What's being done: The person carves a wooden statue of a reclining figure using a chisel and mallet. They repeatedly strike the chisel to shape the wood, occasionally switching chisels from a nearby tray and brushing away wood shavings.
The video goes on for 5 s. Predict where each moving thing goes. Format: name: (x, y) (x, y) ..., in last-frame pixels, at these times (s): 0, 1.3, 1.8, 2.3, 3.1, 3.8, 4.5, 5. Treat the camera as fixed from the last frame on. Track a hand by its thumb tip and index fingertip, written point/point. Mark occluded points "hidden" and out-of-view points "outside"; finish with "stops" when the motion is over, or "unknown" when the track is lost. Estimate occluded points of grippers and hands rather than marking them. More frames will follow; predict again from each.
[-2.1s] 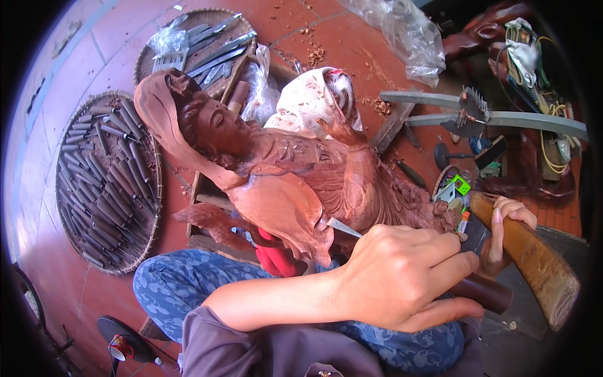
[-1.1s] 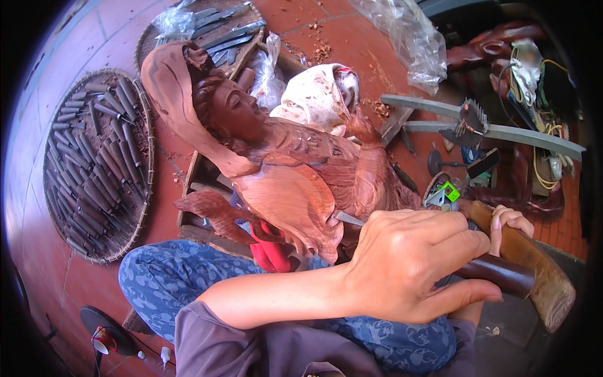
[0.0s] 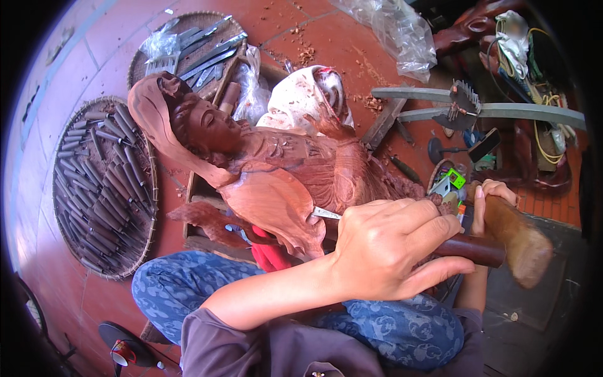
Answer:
wooden mallet: (514, 236) (536, 240) (502, 258) (512, 234) (500, 223) (484, 186) stops
narrow chisel with dark reddish handle: (413, 238) (425, 237) (407, 268) (412, 250) (415, 230) (417, 201) (405, 204) (400, 203)
left hand: (460, 271)/(455, 223) (473, 270)/(470, 222) (443, 315)/(452, 259) (460, 280)/(446, 249) (464, 259)/(452, 215) (454, 217)/(444, 182) (452, 214)/(441, 191) (447, 212)/(432, 192)
right hand: (480, 191)/(493, 191) (492, 195)/(507, 201) (486, 201)/(498, 203) (480, 192)/(495, 190) (469, 174)/(484, 174) (441, 151)/(451, 151) (437, 156)/(449, 154) (433, 160)/(447, 158)

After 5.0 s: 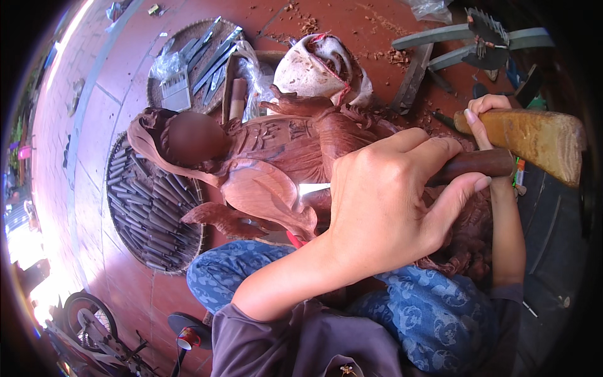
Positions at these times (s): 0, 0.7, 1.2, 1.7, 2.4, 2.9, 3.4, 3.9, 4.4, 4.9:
wooden mallet: (528, 137) (506, 92) (513, 122) (532, 145) (528, 129) (509, 125) (489, 122) (496, 81) (470, 140) hidden
narrow chisel with dark reddish handle: (410, 175) (400, 134) (414, 272) hidden hidden hidden hidden hidden hidden hidden
wide chisel with brown handle: hidden hidden hidden hidden hidden (137, 272) (179, 241) (244, 263) (207, 236) (158, 193)
left hand: (473, 183)/(453, 156) (461, 131)/(436, 105) (459, 293)/(462, 254) (150, 221)/(153, 228) (171, 231)/(170, 231) (198, 223)/(172, 215) (261, 207)/(258, 194) (267, 220)/(272, 208) (261, 199)/(264, 188) (249, 187)/(233, 169)
right hand: (466, 111)/(480, 106) (457, 106)/(459, 83) (501, 107)/(507, 95) (542, 117)/(546, 110) (517, 112)/(501, 90) unknown

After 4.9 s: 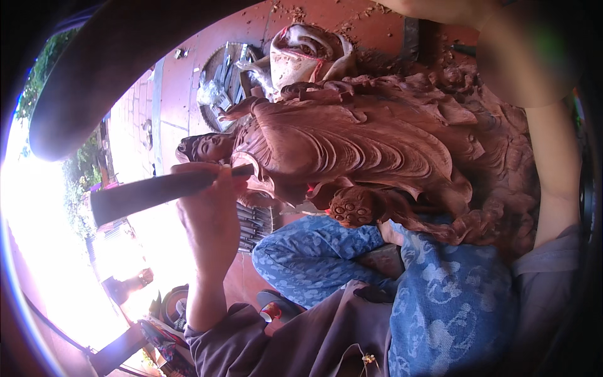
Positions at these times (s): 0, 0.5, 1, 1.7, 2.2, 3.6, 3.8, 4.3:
wooden mallet: (118, 52) (95, 77) (167, 70) (425, 17) hidden hidden hidden hidden
wide chisel with brown handle: (171, 187) (178, 162) (210, 133) (122, 229) (349, 242) (302, 160) (276, 152) (283, 171)
left hand: (225, 172)/(215, 164) (235, 168)/(223, 153) (247, 159)/(231, 139) (134, 214)/(137, 208) (372, 271)/(386, 214) (340, 197)/(293, 99) (297, 179)/(250, 99) (290, 228)/(249, 138)

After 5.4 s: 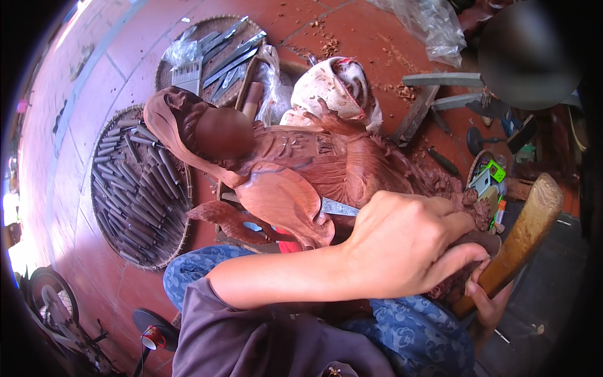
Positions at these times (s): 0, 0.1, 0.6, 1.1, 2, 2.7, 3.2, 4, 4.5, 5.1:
wooden mallet: (516, 245) (510, 247) (506, 235) (498, 235) (513, 219) (518, 237) (517, 244) (515, 254) (508, 273) (494, 269)
wide chisel with brown handle: (410, 228) (410, 228) (410, 226) (410, 212) (435, 255) (413, 228) (422, 238) (61, 161) (151, 208) hidden
left hand: (471, 257)/(458, 228) (465, 257)/(455, 226) (468, 257)/(458, 230) (473, 222)/(446, 212) (473, 275)/(481, 243) (476, 262)/(457, 230) (468, 270)/(467, 231) (36, 179)/(74, 118) (137, 200)/(146, 190) (113, 226)/(108, 229)
right hand: (470, 287)/(485, 263) (467, 286)/(479, 269) (464, 283)/(475, 268) (463, 280)/(474, 257) (480, 264)/(493, 239) (537, 254)/(549, 241) (527, 265)/(542, 246) (508, 280)/(524, 245) (480, 328)/(516, 273) (471, 307)/(509, 257)

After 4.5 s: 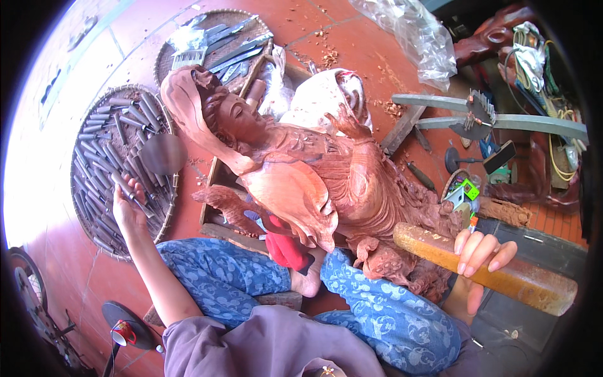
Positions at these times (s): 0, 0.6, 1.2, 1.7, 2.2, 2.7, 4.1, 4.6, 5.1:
wooden mallet: (485, 268) (472, 264) (487, 261) (500, 231) (493, 241) (477, 262) (483, 284) (482, 283) (459, 279)
gouge chisel with wooden handle: hidden hidden hidden hidden hidden hidden (97, 200) (374, 308) (366, 290)
left hand: (117, 183)/(128, 174) (89, 209)/(83, 211) (131, 180)/(126, 179) (200, 201)/(198, 195) (184, 217)/(194, 205) (150, 246)/(148, 241) (103, 198)/(104, 197) (397, 337)/(427, 322) (386, 320)/(419, 307)
right hand: (462, 318)/(493, 266) (453, 299)/(485, 253) (465, 257)/(486, 244) (469, 221)/(486, 213) (455, 255)/(472, 228) (446, 276)/(466, 254) (456, 236)/(478, 237) (457, 258)/(483, 264) (423, 278)/(456, 264)

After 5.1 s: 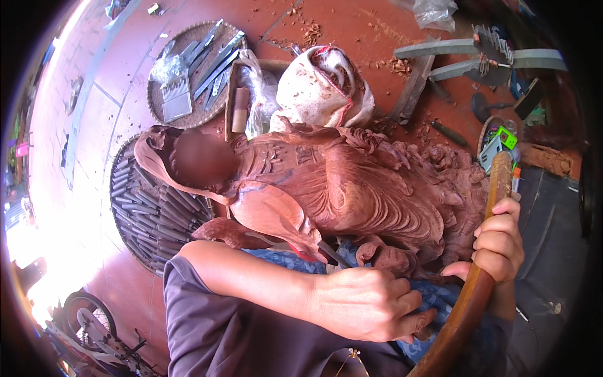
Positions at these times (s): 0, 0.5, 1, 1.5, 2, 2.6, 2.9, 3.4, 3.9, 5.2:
wooden mallet: (479, 278) (478, 271) (479, 272) (479, 272) (486, 274) (496, 265) (487, 267) (487, 268) (487, 270) (495, 259)
gouge chisel with wooden handle: (375, 290) (374, 282) (379, 280) (378, 278) (381, 278) (388, 278) (382, 270) (395, 268) (396, 264) (387, 271)
left hand: (395, 320)/(430, 309) (413, 327)/(430, 296) (415, 332)/(432, 299) (412, 331)/(425, 296) (421, 337)/(434, 300) (427, 340)/(441, 299) (423, 330)/(435, 299) (440, 321)/(450, 280) (447, 316)/(451, 274) (431, 330)/(441, 289)
right hand: (441, 274)/(476, 261) (439, 273)/(476, 256) (442, 271)/(477, 257) (447, 260)/(478, 256) (473, 227)/(494, 237) (481, 212)/(497, 222) (472, 214)/(489, 222) (466, 229)/(484, 234) (464, 233)/(484, 238) (481, 209)/(492, 217)

